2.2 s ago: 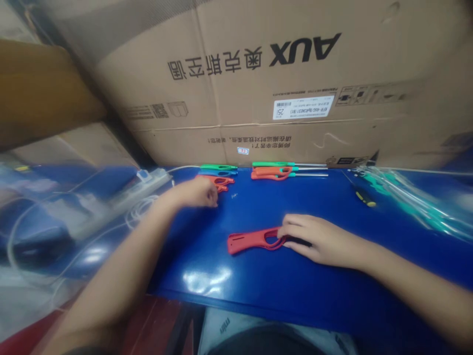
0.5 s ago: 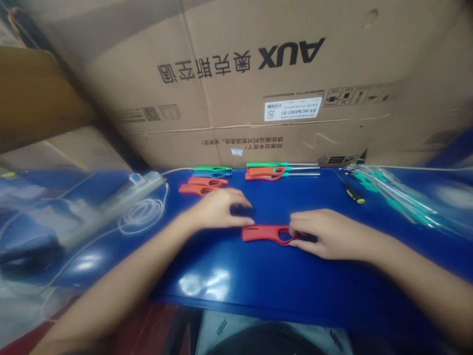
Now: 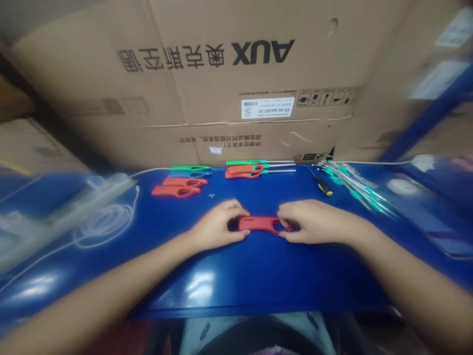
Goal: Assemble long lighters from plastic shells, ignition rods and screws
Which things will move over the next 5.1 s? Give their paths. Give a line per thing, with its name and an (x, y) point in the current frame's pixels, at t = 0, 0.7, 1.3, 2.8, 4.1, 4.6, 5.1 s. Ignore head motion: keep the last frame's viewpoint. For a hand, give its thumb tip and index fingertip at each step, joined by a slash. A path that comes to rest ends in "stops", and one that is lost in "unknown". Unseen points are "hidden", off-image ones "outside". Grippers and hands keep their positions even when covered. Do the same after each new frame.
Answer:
red lighter shell half: (264, 224) (267, 206) (268, 238) (267, 233) (255, 226) stops
red lighter shell half: (262, 229) (257, 220) (256, 214) (249, 206) stops
metal ignition rod with green tip and wires: hidden hidden hidden (359, 180) (287, 189) (280, 206) (280, 208)
left hand: (248, 232)/(253, 219) (246, 228)/(246, 216) (246, 221)/(247, 211) (251, 241)/(257, 230) (244, 233)/(250, 219) (244, 217)/(242, 214) (243, 219)/(246, 211)
right hand: (285, 234)/(293, 232) (284, 202)/(288, 205) (273, 233)/(288, 231) (347, 183)/(349, 179) (281, 191)/(285, 197) (277, 210)/(277, 214) (282, 212)/(279, 211)

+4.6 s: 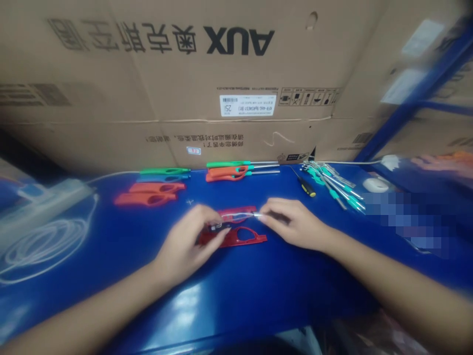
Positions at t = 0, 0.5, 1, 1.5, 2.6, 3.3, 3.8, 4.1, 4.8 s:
metal ignition rod with green tip and wires: (263, 214) (263, 217) (263, 225) (262, 226) (274, 233) (274, 235) (277, 233) (277, 235) (277, 237)
left hand: (223, 229)/(220, 226) (221, 231)/(225, 223) (225, 233)/(231, 224) (225, 234)/(230, 226) (227, 239)/(239, 232) (228, 239)/(234, 236) stops
right hand: (260, 219)/(260, 222) (265, 220)/(262, 219) (265, 229)/(259, 226) (264, 228)/(253, 229) (270, 239)/(260, 244) (270, 239)/(260, 245) (268, 238)/(269, 240) (267, 239)/(269, 245) (266, 242)/(268, 242)

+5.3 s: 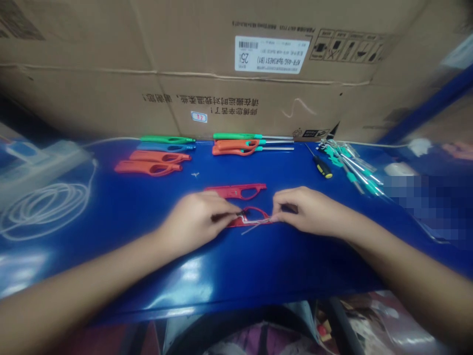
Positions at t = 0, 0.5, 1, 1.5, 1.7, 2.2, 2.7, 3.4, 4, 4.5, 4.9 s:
metal ignition rod with green tip and wires: (281, 217) (276, 215) (268, 219) (272, 217) (271, 218) (270, 218) (271, 216) (272, 216) (270, 216) (282, 214) (279, 216)
left hand: (234, 216)/(242, 214) (234, 218)/(243, 216) (235, 218)/(242, 216) (235, 222)/(245, 214) (233, 225)/(246, 216) (238, 218)/(245, 216) (239, 226)/(247, 220) (234, 233)/(245, 220) (238, 231)/(242, 225) (234, 228)/(252, 223) (233, 228)/(254, 224)
right hand: (272, 216)/(277, 220) (269, 221)/(276, 219) (257, 231)/(258, 223) (259, 217)/(258, 219) (258, 217)/(257, 220) (253, 225)/(252, 217) (258, 219)/(253, 218) (257, 215)/(256, 219) (260, 224)/(261, 225) (264, 220)/(270, 226) (268, 224)/(266, 226)

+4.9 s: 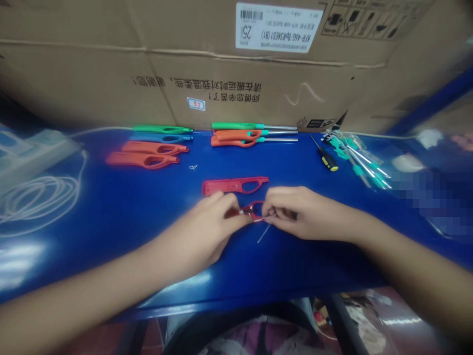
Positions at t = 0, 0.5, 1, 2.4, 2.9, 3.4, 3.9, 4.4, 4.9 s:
red lighter shell half: (248, 212) (248, 214) (247, 213) (248, 210) (249, 208) (246, 208) (246, 209) (241, 212) (238, 216)
metal ignition rod with green tip and wires: (286, 213) (290, 215) (288, 206) (310, 205) stops
green plastic trigger: hidden hidden hidden hidden hidden (304, 158) (273, 189) (266, 196) (252, 211)
left hand: (234, 224)/(256, 220) (238, 223)/(251, 213) (239, 221)/(247, 211) (234, 219)/(241, 210) (233, 218)/(241, 211) (237, 218)/(246, 204) (240, 216)/(247, 207) (240, 220)/(245, 209) (240, 222)/(245, 210)
right hand: (271, 219)/(268, 222) (271, 221)/(267, 222) (265, 207)/(269, 222) (306, 154)/(300, 140) (343, 160)/(342, 158) (315, 161)/(314, 164) (284, 196)/(286, 192) (276, 199)/(279, 202) (263, 215)/(265, 215)

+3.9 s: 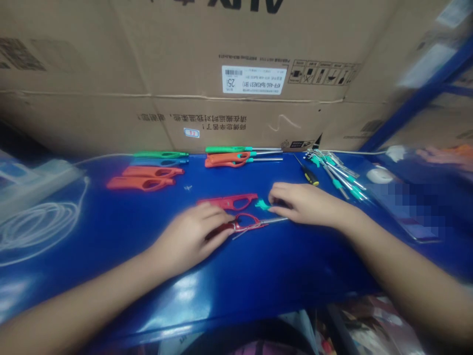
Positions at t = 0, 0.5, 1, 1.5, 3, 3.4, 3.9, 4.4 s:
red lighter shell half: (236, 225) (232, 228) (230, 232) (229, 233) (238, 234) (239, 229) stops
metal ignition rod with green tip and wires: (278, 220) (278, 220) (278, 220) (278, 220) hidden (304, 214) (270, 227) (270, 226)
green plastic trigger: (262, 205) (254, 213) (242, 227) (241, 229) (244, 230) (245, 231) (245, 228) (243, 227)
left hand: (231, 232)/(238, 224) (231, 236)/(236, 225) (232, 238)/(236, 227) (233, 239)/(237, 229) (237, 242)/(246, 224) (234, 242)/(246, 230) (234, 241)/(241, 237) (234, 242)/(243, 238)
right hand: (271, 211)/(273, 207) (263, 215)/(266, 217) (253, 230)/(255, 230) (251, 235)/(254, 234) (260, 236)/(253, 231) (258, 239)/(255, 238) (269, 232)/(264, 234) (261, 228)/(262, 231)

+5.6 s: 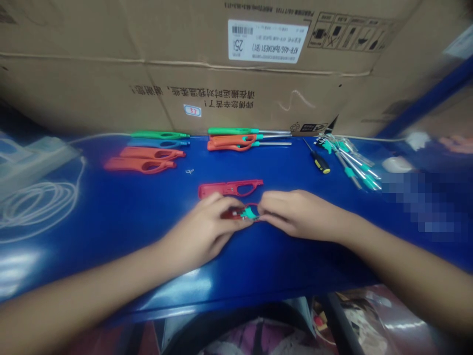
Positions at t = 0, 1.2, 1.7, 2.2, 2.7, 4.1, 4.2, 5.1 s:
metal ignition rod with green tip and wires: hidden (267, 216) (276, 213) (273, 210) (326, 201) stops
small clear gas cartridge: hidden hidden hidden hidden hidden (232, 182) (228, 189) (233, 201)
left hand: (237, 225)/(258, 223) (234, 222)/(254, 212) (234, 220)/(247, 202) (238, 217)/(245, 208) (236, 219)/(241, 209) (231, 186)/(245, 190) (231, 188)/(244, 190) (238, 204)/(238, 200)
right hand: (263, 219)/(264, 220) (265, 220)/(264, 220) (268, 218)/(264, 215) (268, 214)/(264, 213) (303, 150)/(298, 151) (263, 213)/(240, 197) (259, 222)/(235, 208) (256, 203)/(260, 204)

